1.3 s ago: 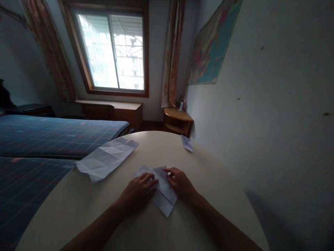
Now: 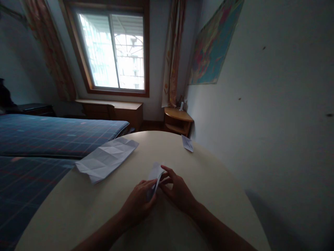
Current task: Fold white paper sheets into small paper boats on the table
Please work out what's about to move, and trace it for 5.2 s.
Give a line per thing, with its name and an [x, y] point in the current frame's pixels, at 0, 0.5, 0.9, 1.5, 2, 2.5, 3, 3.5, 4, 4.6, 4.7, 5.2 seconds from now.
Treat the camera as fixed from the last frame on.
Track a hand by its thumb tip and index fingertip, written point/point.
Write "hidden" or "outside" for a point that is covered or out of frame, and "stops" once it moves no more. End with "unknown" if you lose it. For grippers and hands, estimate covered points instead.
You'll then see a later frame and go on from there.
partly folded white paper sheet: [154, 180] [160, 177] [158, 171] [158, 172] [159, 172] [158, 173] [158, 173] [159, 175] [158, 178] [157, 179] [158, 179] [158, 175]
left hand: [156, 194]/[161, 181] [149, 186]/[157, 183] [145, 176]/[146, 175] [143, 171]/[141, 170] [143, 173]/[142, 172] [143, 172]/[145, 171] [142, 172]/[141, 173] [142, 174]/[143, 173] [138, 179]/[144, 177] [148, 190]/[147, 184] [148, 194]/[147, 185] [147, 185]/[144, 187]
right hand: [161, 187]/[160, 167] [169, 182]/[165, 178] [171, 174]/[171, 176] [173, 167]/[173, 172] [175, 164]/[178, 165] [174, 166]/[176, 165] [174, 168]/[172, 167] [173, 172]/[171, 170] [175, 177]/[170, 173] [167, 187]/[167, 176] [167, 194]/[167, 175] [169, 185]/[169, 184]

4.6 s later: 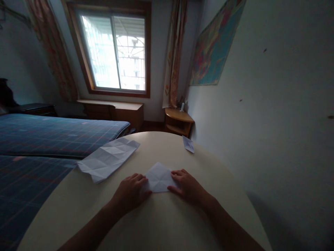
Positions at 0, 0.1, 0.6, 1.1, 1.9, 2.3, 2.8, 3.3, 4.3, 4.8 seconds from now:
partly folded white paper sheet: [159, 179] [159, 179] [159, 176] [159, 175] [160, 175] [158, 174] [161, 175] [159, 178] [157, 174] [161, 187]
left hand: [149, 191]/[148, 184] [149, 195]/[148, 185] [148, 186]/[145, 188] [142, 178]/[143, 178] [142, 185]/[156, 183] [145, 188]/[157, 183] [146, 190]/[156, 184] [151, 190]/[155, 190] [145, 177]/[145, 178] [144, 186]/[147, 188]
right hand: [168, 188]/[168, 177] [168, 195]/[169, 176] [171, 186]/[171, 185] [175, 176]/[171, 173] [173, 174]/[172, 174] [162, 184]/[156, 175] [168, 188]/[173, 172] [169, 182]/[169, 174] [171, 177]/[173, 177] [178, 181]/[171, 185]

